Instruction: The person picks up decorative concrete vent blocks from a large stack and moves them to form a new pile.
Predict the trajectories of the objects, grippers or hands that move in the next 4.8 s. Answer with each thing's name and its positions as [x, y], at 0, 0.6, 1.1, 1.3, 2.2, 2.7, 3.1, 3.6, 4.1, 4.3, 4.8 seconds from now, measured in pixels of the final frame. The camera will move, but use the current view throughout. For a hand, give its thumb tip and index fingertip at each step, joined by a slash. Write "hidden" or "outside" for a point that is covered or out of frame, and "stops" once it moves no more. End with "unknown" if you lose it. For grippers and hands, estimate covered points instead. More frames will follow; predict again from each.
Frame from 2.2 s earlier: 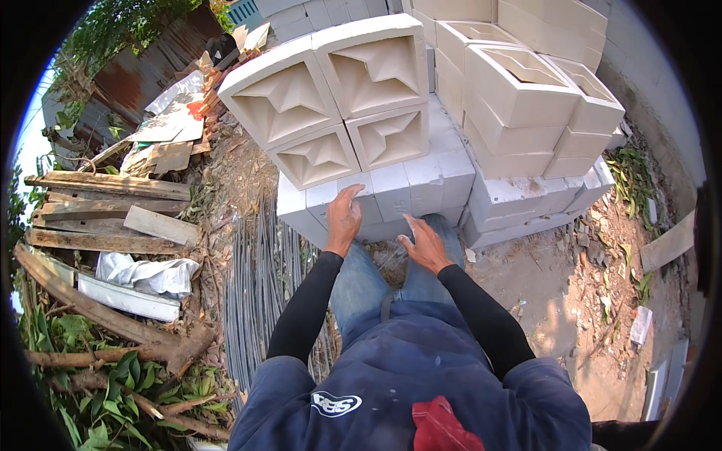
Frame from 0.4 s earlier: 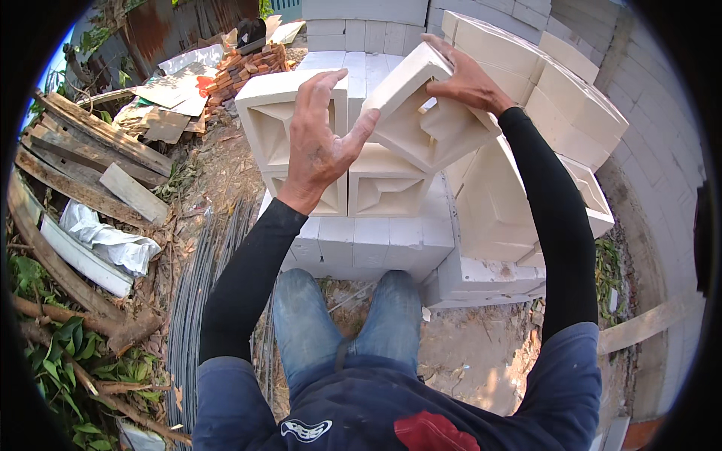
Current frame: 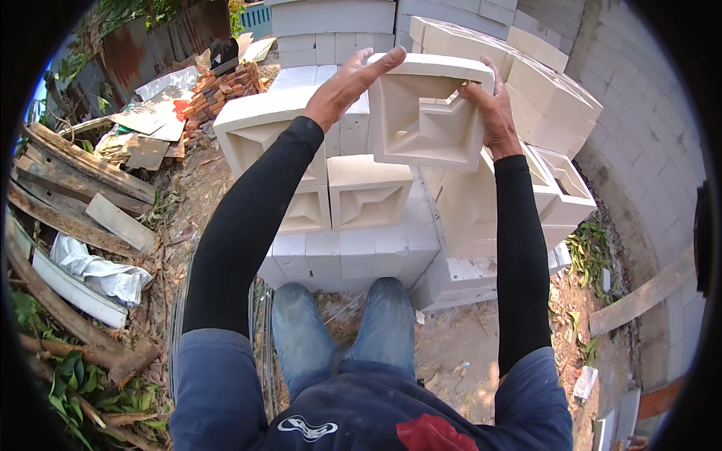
cream decorative concrete vent block: [429, 113] [398, 129] [380, 130] [387, 132] [375, 151] [372, 147] [377, 143] [373, 142] [365, 140] [350, 142] [350, 142]
cream decorative concrete vent block: [259, 135] [259, 135] [259, 135] [259, 135] [259, 135] [259, 135] [259, 135] [259, 135] [259, 135] [259, 135] [277, 150]
left hand: [396, 63]/[365, 57] [414, 54]/[380, 58] [436, 97]/[429, 73] [457, 112]/[422, 82] [446, 132]/[409, 91] [435, 140]/[411, 89] [331, 140]/[339, 87] [331, 135]/[344, 86] [330, 88]/[307, 36] [235, 116]/[200, 98] [258, 168]/[254, 163]
right hand: [462, 90]/[479, 61] [444, 121]/[446, 106] [421, 144]/[420, 139] [419, 157]/[422, 151] [396, 171]/[399, 166] [391, 165]/[408, 141] [395, 160]/[400, 143] [397, 157]/[400, 142] [404, 153]/[421, 134] [419, 117]/[447, 94] [244, 150]/[257, 99]

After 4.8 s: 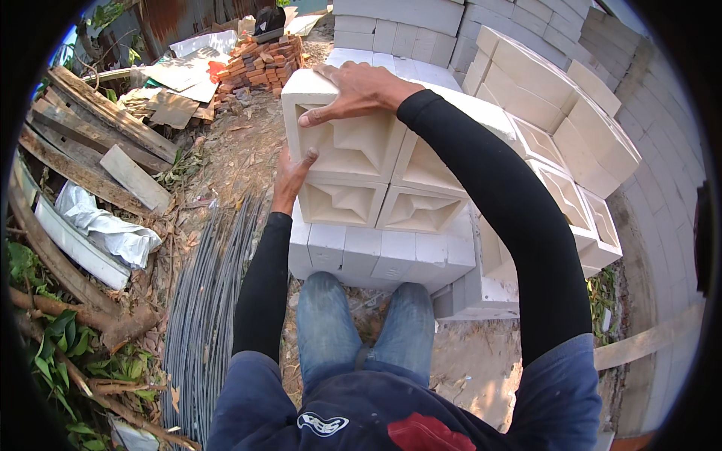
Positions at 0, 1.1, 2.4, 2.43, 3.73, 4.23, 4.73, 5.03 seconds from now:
cream decorative concrete vent block: [345, 133] [314, 120] [337, 133] [337, 133] [347, 128] [344, 126] [331, 125] [329, 125]
left hand: [315, 147]/[306, 140] [286, 97]/[279, 71] [314, 104]/[312, 67] [315, 104]/[313, 66] [318, 165]/[301, 156] [321, 170]/[304, 150] stops
right hand: [309, 126]/[327, 72] [320, 107]/[355, 51] [345, 111]/[323, 71] [347, 110]/[324, 71] [380, 123]/[397, 76] [435, 189]/[426, 189] [401, 181]/[387, 192] [396, 181]/[386, 205]

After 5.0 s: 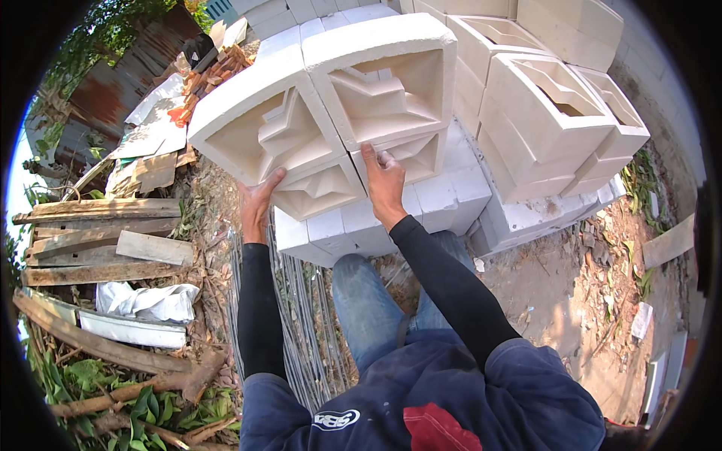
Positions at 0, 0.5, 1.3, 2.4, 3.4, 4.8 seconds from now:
left hand: [283, 170]/[263, 156] [277, 169]/[260, 157] [278, 169]/[263, 156] [269, 164]/[259, 153] [270, 166]/[257, 155] [310, 207]/[284, 203]
right hand: [364, 143]/[369, 170] [400, 155]/[405, 154] [380, 105]/[395, 81] [422, 198]/[414, 187] [425, 198]/[417, 186] [421, 268]/[412, 267]

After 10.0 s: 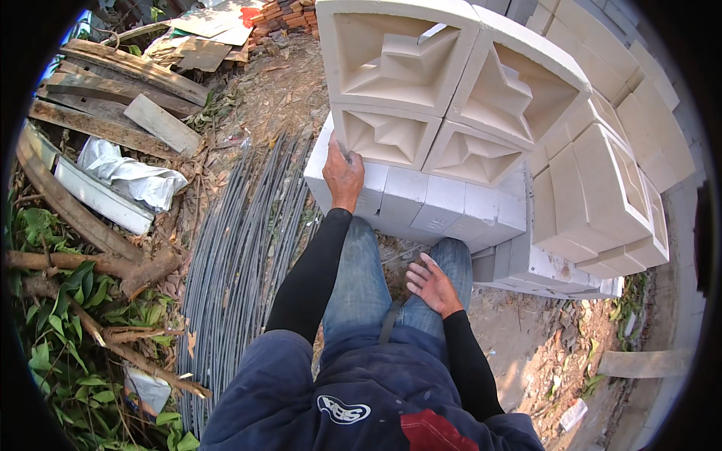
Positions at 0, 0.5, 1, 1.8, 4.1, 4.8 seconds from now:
left hand: [351, 153]/[336, 130] [353, 155]/[336, 130] [331, 94]/[300, 74] [483, 52]/outside unknown

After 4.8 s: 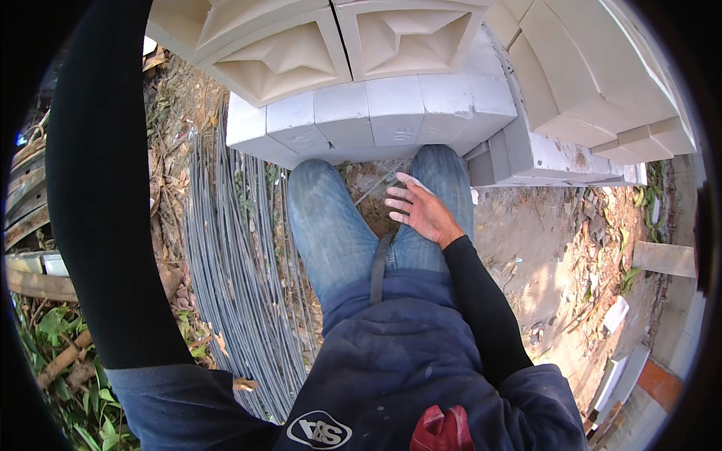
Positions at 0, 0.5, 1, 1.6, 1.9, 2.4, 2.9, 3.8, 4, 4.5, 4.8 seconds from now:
right hand: [410, 182]/[396, 175] [406, 181]/[391, 175] [407, 182]/[391, 177] [401, 182]/[389, 175] [424, 67]/[426, 44] outside outside outside outside outside outside

